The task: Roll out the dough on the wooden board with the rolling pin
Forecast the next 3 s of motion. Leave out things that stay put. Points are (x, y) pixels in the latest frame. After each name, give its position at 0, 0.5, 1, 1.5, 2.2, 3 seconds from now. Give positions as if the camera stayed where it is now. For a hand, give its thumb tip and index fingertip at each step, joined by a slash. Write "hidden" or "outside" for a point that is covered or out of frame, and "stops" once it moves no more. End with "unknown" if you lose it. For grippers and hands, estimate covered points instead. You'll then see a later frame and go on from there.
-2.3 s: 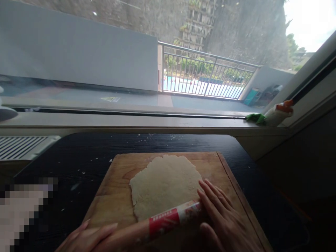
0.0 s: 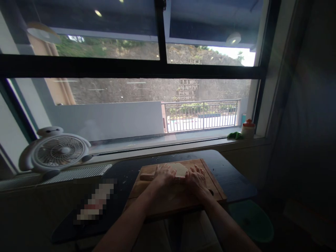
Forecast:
wooden rolling pin with red and white label: (170, 178) (168, 187) (167, 188) (168, 182) (167, 184) (166, 181)
left hand: (175, 173)/(175, 172) (172, 183)/(173, 179) (171, 185)/(172, 179) (172, 178)/(173, 177) (170, 178)/(170, 175) (165, 174)/(165, 171)
right hand: (187, 172)/(187, 173) (186, 183)/(184, 183) (186, 185)/(183, 186) (186, 179)/(185, 183) (180, 177)/(181, 181) (177, 176)/(179, 178)

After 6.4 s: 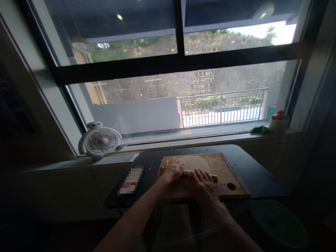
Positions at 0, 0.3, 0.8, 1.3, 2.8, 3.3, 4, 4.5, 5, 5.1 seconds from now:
left hand: (183, 168)/(182, 164) (183, 166)/(183, 163) (188, 175)/(188, 172) (188, 172)/(187, 170) (185, 171)/(186, 168) (184, 176)/(185, 172) (185, 179)/(184, 176) (185, 174)/(185, 171) (186, 167)/(185, 166) (186, 165)/(185, 166)
right hand: (195, 182)/(192, 172) (193, 171)/(192, 170) (199, 173)/(197, 172) (197, 166)/(197, 171) (196, 168)/(197, 170) (196, 176)/(197, 169) (197, 180)/(198, 170) (197, 172)/(197, 171) (194, 162)/(197, 167) (195, 161)/(197, 167)

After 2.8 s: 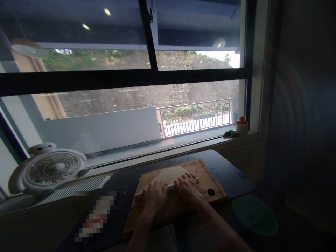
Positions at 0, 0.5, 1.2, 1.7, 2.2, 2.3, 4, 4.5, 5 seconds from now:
left hand: (166, 188)/(167, 184) (165, 194)/(167, 188) (166, 197)/(166, 194) (166, 192)/(167, 187) (167, 183)/(166, 182) (166, 181)/(166, 181) unknown
right hand: (177, 182)/(179, 184) (177, 191)/(179, 183) (178, 195)/(179, 184) (178, 186)/(178, 185) (175, 175)/(178, 180) (175, 174)/(178, 180) (178, 198)/(176, 187) (169, 216)/(166, 200) (177, 201)/(174, 188)

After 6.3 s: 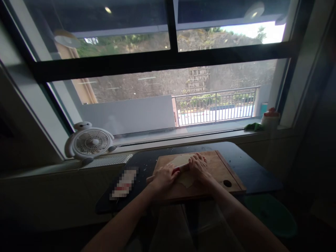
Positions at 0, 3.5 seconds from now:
left hand: (179, 172)/(176, 167) (165, 179)/(167, 170)
right hand: (191, 159)/(190, 161) (191, 171)/(187, 159)

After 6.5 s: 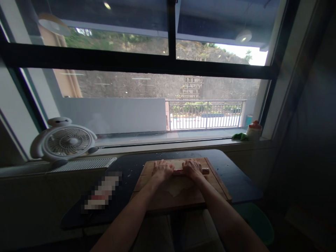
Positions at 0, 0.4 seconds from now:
right hand: (185, 162)/(187, 165) (186, 169)/(187, 173)

